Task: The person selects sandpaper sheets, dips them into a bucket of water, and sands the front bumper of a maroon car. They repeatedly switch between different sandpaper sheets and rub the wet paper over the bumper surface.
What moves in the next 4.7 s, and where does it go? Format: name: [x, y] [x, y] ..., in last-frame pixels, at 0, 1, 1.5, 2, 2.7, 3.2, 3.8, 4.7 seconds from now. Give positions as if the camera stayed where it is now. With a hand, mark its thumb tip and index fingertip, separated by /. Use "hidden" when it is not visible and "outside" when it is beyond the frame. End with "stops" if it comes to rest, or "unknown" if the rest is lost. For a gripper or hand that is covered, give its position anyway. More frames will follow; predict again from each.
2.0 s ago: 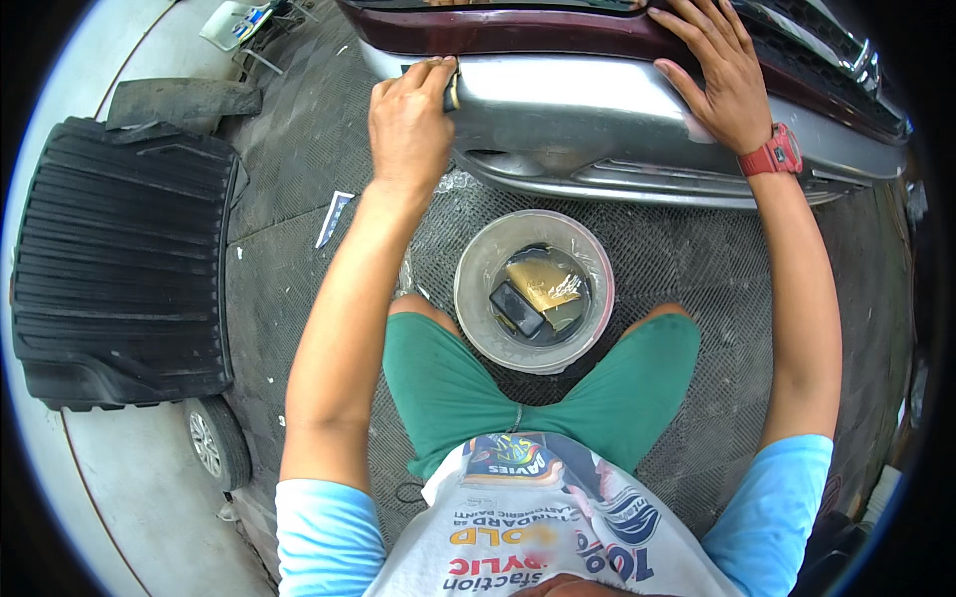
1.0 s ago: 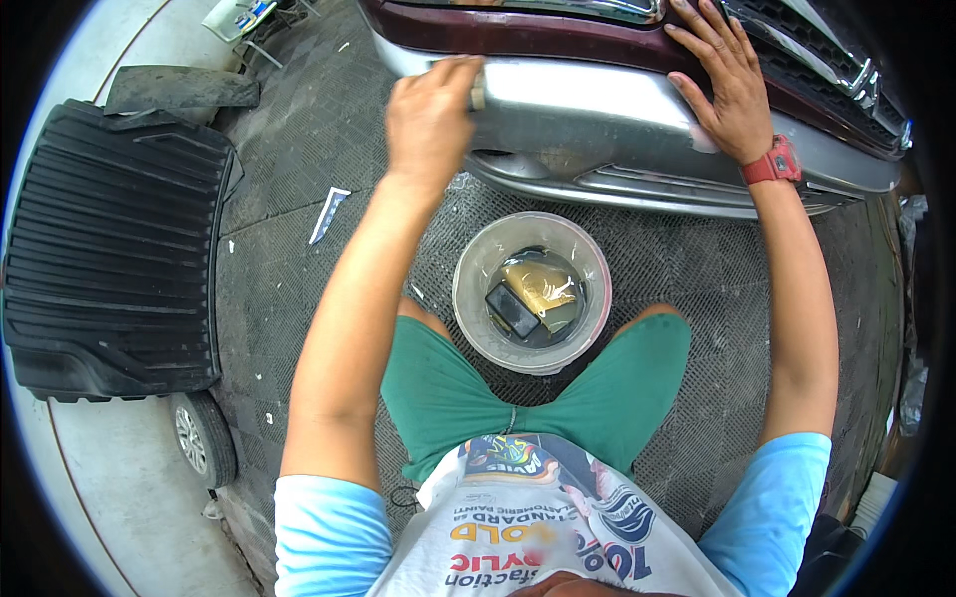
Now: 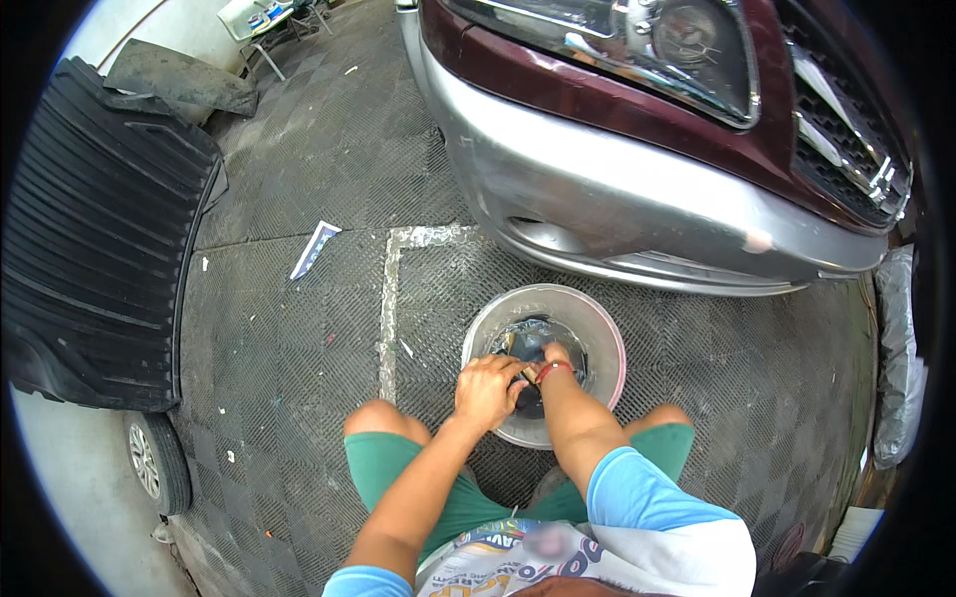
dark folded sandpaper sheet with yellow backing: [533, 351] [598, 227] [592, 208] [491, 174] [556, 186] [493, 169] [601, 200] [593, 199]
left hand: [523, 385]/[522, 365] [515, 367]/[512, 356] stops
right hand: [540, 346]/[540, 348] [602, 255]/[574, 189] [613, 227]/[573, 158] [518, 204]/[492, 143] [558, 218]/[550, 141] [512, 203]/[505, 132] [582, 228]/[580, 154] [603, 230]/[596, 154]

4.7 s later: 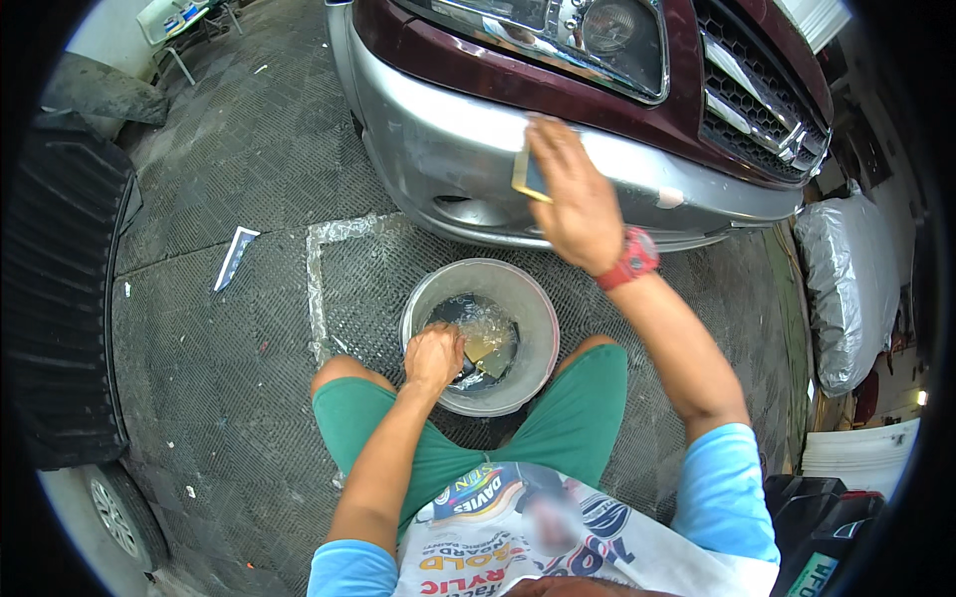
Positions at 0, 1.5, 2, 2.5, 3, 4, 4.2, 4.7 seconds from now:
dark folded sandpaper sheet with yellow backing: [535, 167] [614, 180] [626, 201] [563, 192] [497, 181] [426, 199] [544, 246] hidden
left hand: [462, 339]/[456, 337] [459, 341]/[454, 337] [460, 340]/[454, 337] [459, 340]/[450, 339] [458, 341]/[452, 337] [459, 339]/[452, 336] [462, 336]/[452, 334] [446, 343]/[436, 319]
right hand: [545, 195]/[538, 126] [605, 201]/[603, 144] [610, 225]/[615, 166] [565, 223]/[559, 160] [516, 217]/[495, 149] [460, 208]/[427, 156] [556, 260]/[540, 211] [468, 290]/[443, 309]

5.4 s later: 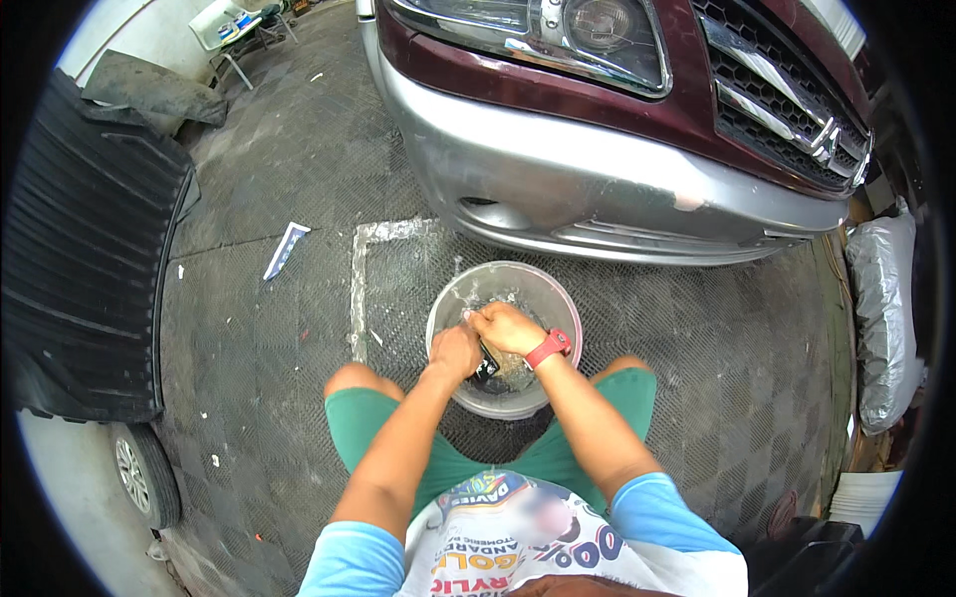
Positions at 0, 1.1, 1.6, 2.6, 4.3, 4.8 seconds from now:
dark folded sandpaper sheet with yellow backing: hidden [452, 135] [426, 127] hidden [493, 294] [467, 352]
black rectangular sanding block: [485, 360] [485, 360] [485, 360] hidden [492, 307] [495, 377]
left hand: [475, 343]/[478, 327] [456, 169]/[473, 122] [435, 146]/[427, 100] [457, 155]/[420, 143] [487, 287]/[481, 295] [440, 345]/[458, 338]
right hand: [466, 315]/[479, 329] [634, 135]/[630, 76] [588, 126]/[581, 64] [587, 134]/[585, 66] [493, 322]/[496, 306] [514, 319]/[502, 322]

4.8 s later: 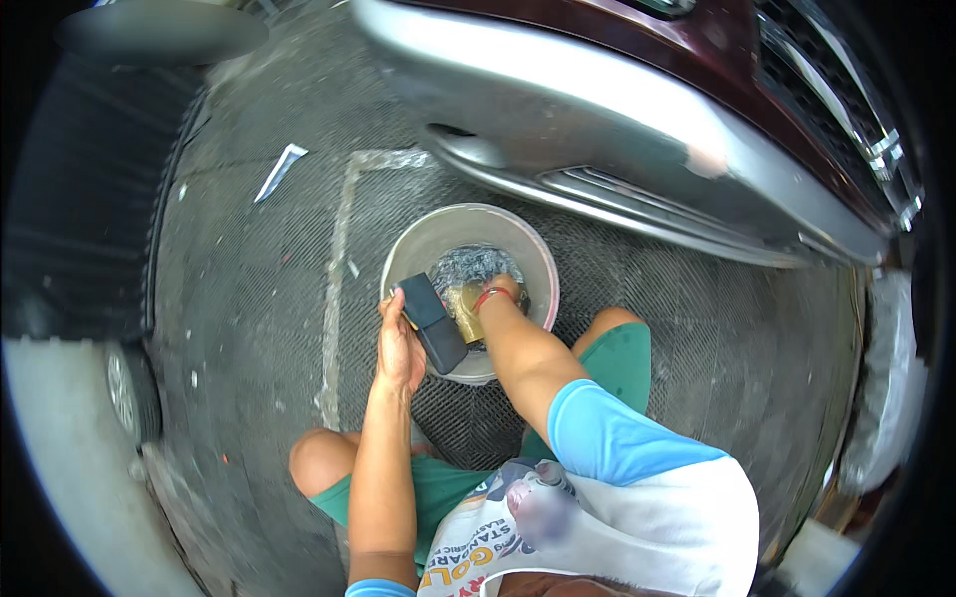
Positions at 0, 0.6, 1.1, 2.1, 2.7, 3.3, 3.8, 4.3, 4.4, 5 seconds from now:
dark folded sandpaper sheet with yellow backing: [421, 300] [444, 252] [371, 59] [421, 91] [359, 52] [410, 67] [472, 117] [458, 130] [381, 95] [487, 123]
black rectangular sanding block: [438, 334] [451, 270] [355, 82] [405, 112] [339, 76] [382, 98] [452, 145] [438, 153] [370, 114] [459, 156]
left hand: [391, 288]/[417, 283] [415, 247]/[457, 234] [381, 52]/[350, 69] [445, 81]/[408, 90] [391, 48]/[366, 58] [435, 67]/[399, 74] [516, 123]/[465, 125] [474, 128]/[442, 132] [389, 97]/[379, 105] [523, 136]/[478, 133]
right hand: [502, 271]/[489, 273] [441, 318]/[440, 248] [591, 146]/[551, 60] [588, 164]/[551, 67] [593, 167]/[558, 68] unknown

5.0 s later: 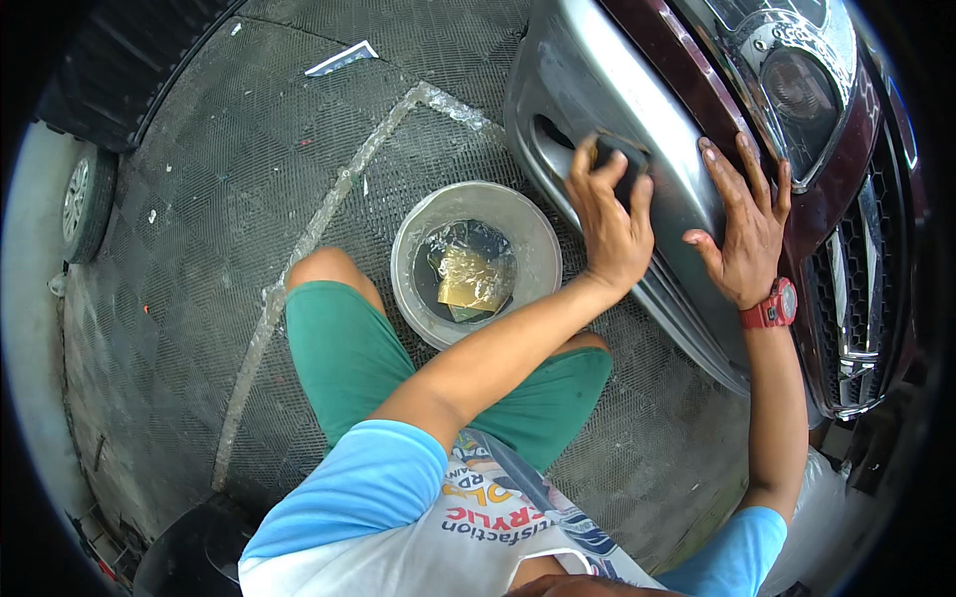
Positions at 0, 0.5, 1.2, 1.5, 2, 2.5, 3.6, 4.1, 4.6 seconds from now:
dark folded sandpaper sheet with yellow backing: [627, 146] [630, 134] [573, 64] [540, 21] [590, 77] [623, 115] [554, 50] [578, 54] [539, 4]
black rectangular sanding block: [618, 166] [620, 153] [568, 78] [530, 27] [580, 91] [613, 139] [539, 70] [563, 74] [528, 19]
left hand: [649, 178]/[615, 148] [650, 166]/[619, 134] [605, 88]/[570, 70] [553, 25]/[528, 20] [607, 92]/[570, 69] [640, 152]/[613, 122] [567, 62]/[543, 49] [591, 69]/[563, 53] [551, 12]/[526, 3]

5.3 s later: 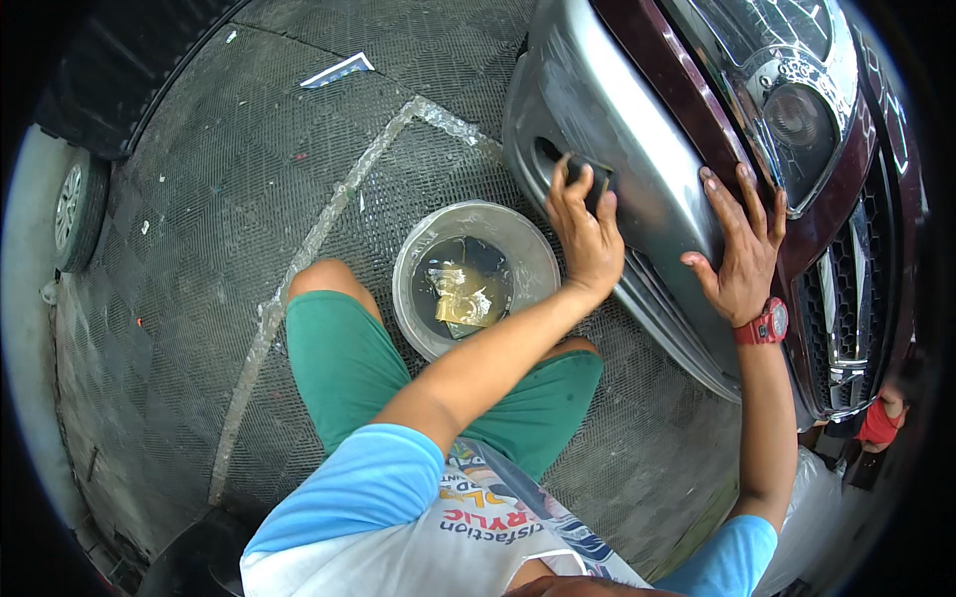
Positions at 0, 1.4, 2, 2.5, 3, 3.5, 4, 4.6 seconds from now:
dark folded sandpaper sheet with yellow backing: [597, 169] [550, 39] hidden hidden [549, 65] [537, 63] [602, 128] [573, 96]
black rectangular sanding block: [587, 184] [541, 46] hidden hidden [532, 76] [528, 73] [591, 143] [563, 112]
left hand: [608, 193]/[577, 163] [568, 49]/[539, 37] [476, 316]/[478, 285] [458, 305]/[456, 287] [569, 77]/[528, 51] [556, 73]/[522, 67] [617, 147]/[577, 119] [593, 114]/[559, 92]

